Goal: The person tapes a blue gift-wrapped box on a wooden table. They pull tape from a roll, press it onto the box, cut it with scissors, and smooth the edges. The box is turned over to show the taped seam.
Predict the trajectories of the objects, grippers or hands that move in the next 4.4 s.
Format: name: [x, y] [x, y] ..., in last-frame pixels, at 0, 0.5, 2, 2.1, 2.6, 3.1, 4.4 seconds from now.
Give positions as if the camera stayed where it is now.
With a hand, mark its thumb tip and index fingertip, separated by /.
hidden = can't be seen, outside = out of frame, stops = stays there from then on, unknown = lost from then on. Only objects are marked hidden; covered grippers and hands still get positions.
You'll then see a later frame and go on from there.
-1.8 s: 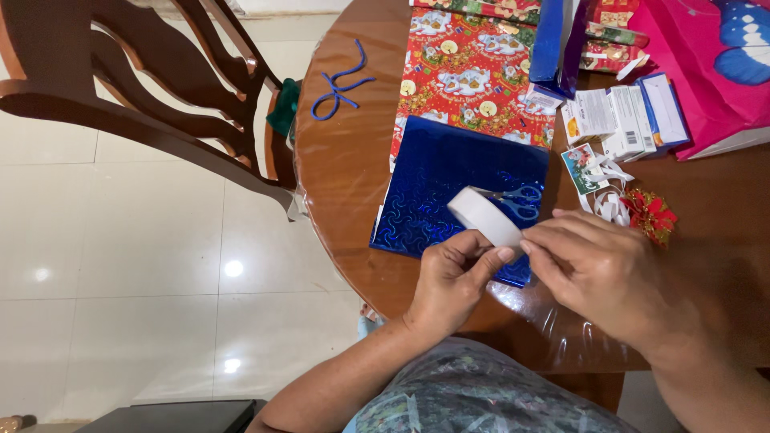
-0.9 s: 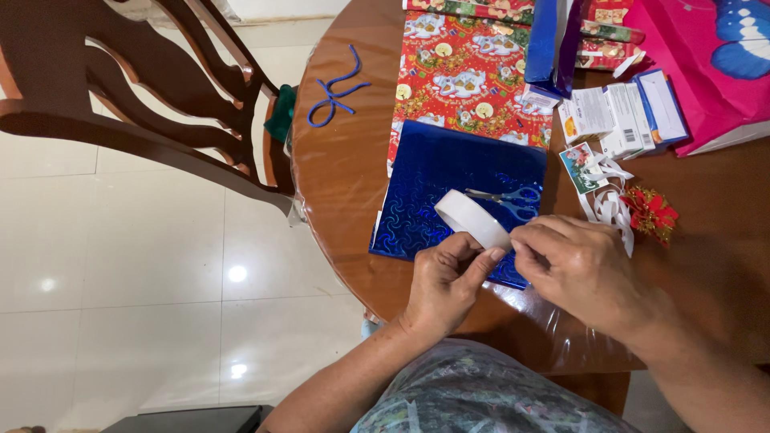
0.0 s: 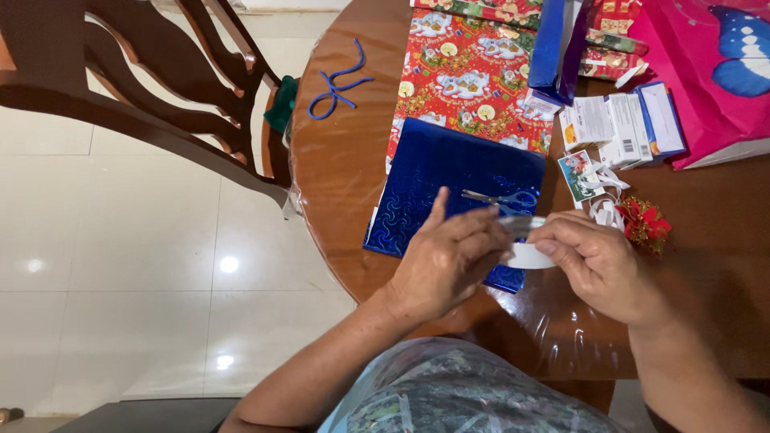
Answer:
roll of clear tape: [525, 242] [526, 263] [532, 268] [533, 268] [535, 263] [520, 258] [478, 195]
left hand: [503, 261]/[506, 243] [496, 275]/[504, 257] [495, 271]/[501, 262] [500, 271]/[504, 260] [499, 266]/[504, 258] [492, 251]/[484, 249] [492, 223]/[491, 233]
right hand: [539, 246]/[536, 241] [530, 246]/[529, 250] [525, 237]/[526, 243] [527, 235]/[526, 242] [535, 231]/[529, 240] [519, 226]/[516, 234] [518, 226]/[521, 219]

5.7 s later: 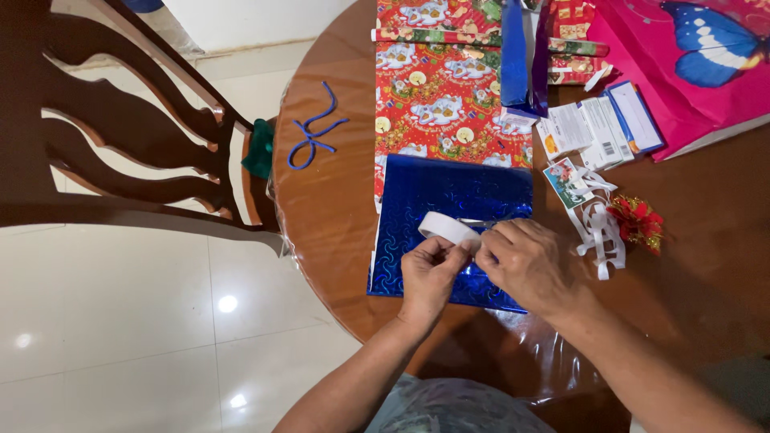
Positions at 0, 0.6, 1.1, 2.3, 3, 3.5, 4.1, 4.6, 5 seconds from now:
roll of clear tape: [450, 232] [437, 219] [427, 229] [469, 239] [479, 247] [485, 274] [487, 271] [496, 277] [502, 275]
left hand: [466, 243]/[464, 254] [442, 223]/[443, 236] [450, 237]/[448, 238] [454, 258]/[450, 223] [459, 267]/[427, 220] [459, 276]/[465, 264] [462, 265]/[465, 256] [476, 266]/[480, 261] [486, 284]/[482, 268]
right hand: [484, 244]/[496, 250] [493, 200]/[495, 193] [464, 235]/[475, 237] [466, 291]/[478, 276] [479, 270]/[485, 259] [492, 275]/[484, 275] [493, 270]/[479, 270] [508, 269]/[496, 271] [509, 282]/[492, 265]

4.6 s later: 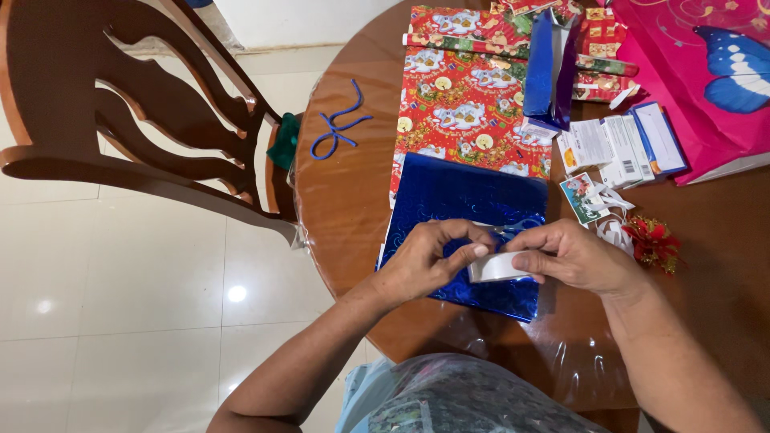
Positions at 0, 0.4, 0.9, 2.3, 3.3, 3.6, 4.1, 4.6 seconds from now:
roll of clear tape: [503, 266] [508, 264] [512, 268] [494, 224] [506, 200] [511, 196] [503, 230] [513, 225]
left hand: [483, 250]/[488, 247] [491, 268]/[488, 252] [488, 265]/[487, 253] [455, 224]/[459, 229] [463, 209]/[455, 208] [469, 205]/[466, 211] [453, 190]/[451, 195] [476, 222]/[472, 218]
right hand: [516, 262]/[503, 264] [515, 274]/[500, 258] [515, 295]/[500, 261] [471, 261]/[464, 234] [481, 228]/[479, 217] [484, 227]/[486, 221] [487, 239]/[487, 210] [496, 250]/[497, 205]

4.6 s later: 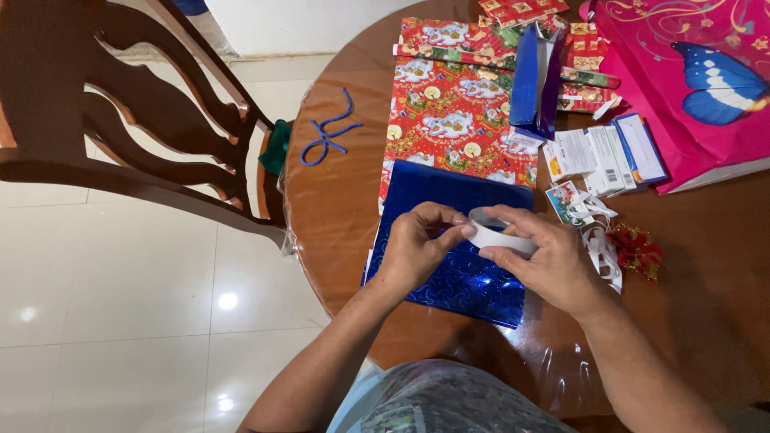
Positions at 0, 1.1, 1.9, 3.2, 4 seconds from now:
roll of clear tape: [503, 232] [518, 230] [536, 236] [556, 225] [590, 181]
left hand: [467, 229]/[463, 225] [476, 233]/[466, 233] [460, 222]/[454, 228] [459, 229]/[459, 234] [504, 330]/[489, 325]
right hand: [487, 256]/[488, 213] [504, 244]/[505, 209] [565, 233]/[563, 225] [558, 223]/[562, 211] [555, 225]/[578, 212]

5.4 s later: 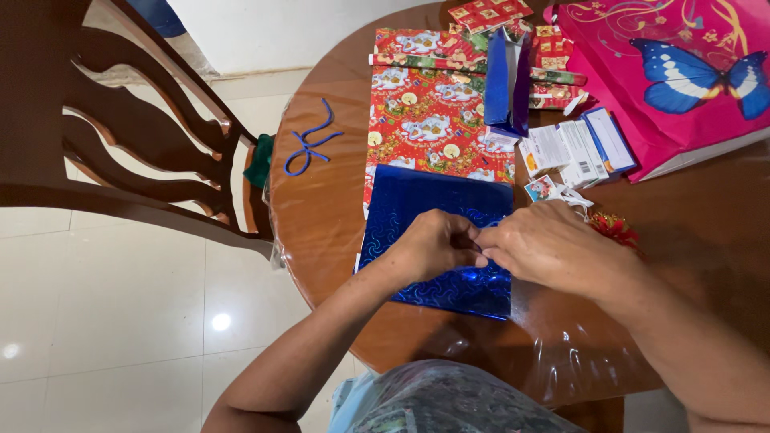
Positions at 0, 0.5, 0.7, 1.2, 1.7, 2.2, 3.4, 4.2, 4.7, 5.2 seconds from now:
roll of clear tape: hidden [503, 244] [498, 241] [489, 227] [453, 208] [415, 176] [435, 172] [442, 181] [410, 190] [385, 180]
blue-handled scissors: [471, 230] [471, 230] [471, 230] [471, 230] [471, 230] [471, 234] [509, 278] [491, 277] [539, 246] [534, 259]
cut strip of clear tape: hidden hidden hidden hidden hidden hidden hidden [440, 280] [423, 280] [447, 269]
left hand: [483, 263]/[474, 249] [459, 275]/[466, 263] [456, 279]/[468, 264] [459, 293]/[483, 259] [439, 266]/[450, 228] [423, 254]/[422, 194] [434, 261]/[446, 196] [439, 273]/[457, 200] [415, 272]/[421, 197] [432, 271]/[407, 192]
right hand: [490, 255]/[485, 251] [499, 247]/[477, 210] [492, 249]/[480, 210] [485, 244]/[471, 198] [459, 206]/[458, 166] [486, 254]/[478, 234] [538, 306]/[501, 275] [513, 298]/[488, 274] [537, 265]/[546, 249] [472, 279]/[469, 263]

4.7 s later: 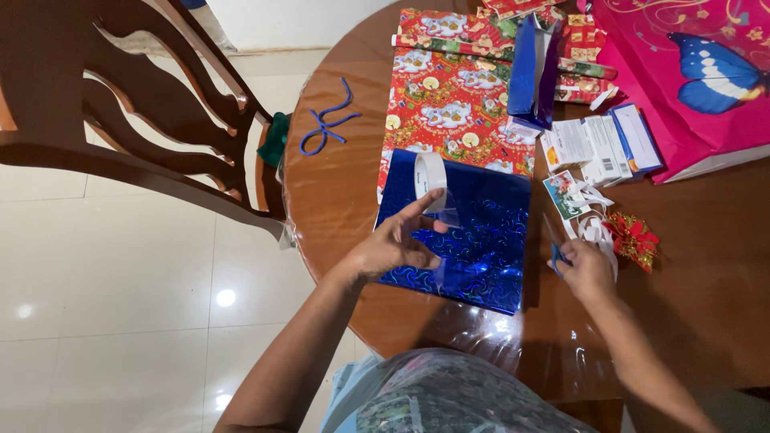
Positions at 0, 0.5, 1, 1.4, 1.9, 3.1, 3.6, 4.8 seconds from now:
roll of clear tape: [430, 182] [405, 170] [361, 197] [363, 216] [392, 191] [411, 184] [426, 187] [434, 179]
cut strip of clear tape: [438, 273] [464, 263] [447, 269] [452, 281] [480, 278] [508, 259] [507, 269] [504, 272]
left hand: [430, 265]/[440, 190] [448, 265]/[427, 183] [437, 267]/[382, 200] [441, 276]/[385, 215] [465, 262]/[420, 194] [503, 266]/[441, 180] [507, 274]/[460, 187] [506, 276]/[462, 186]
right hand: [552, 265]/[563, 249] [487, 275]/[485, 259] [457, 279]/[456, 275] [463, 292]/[461, 288] [496, 297]/[491, 290] [528, 254]/[522, 249] [513, 265]/[513, 260] [517, 276]/[510, 270]

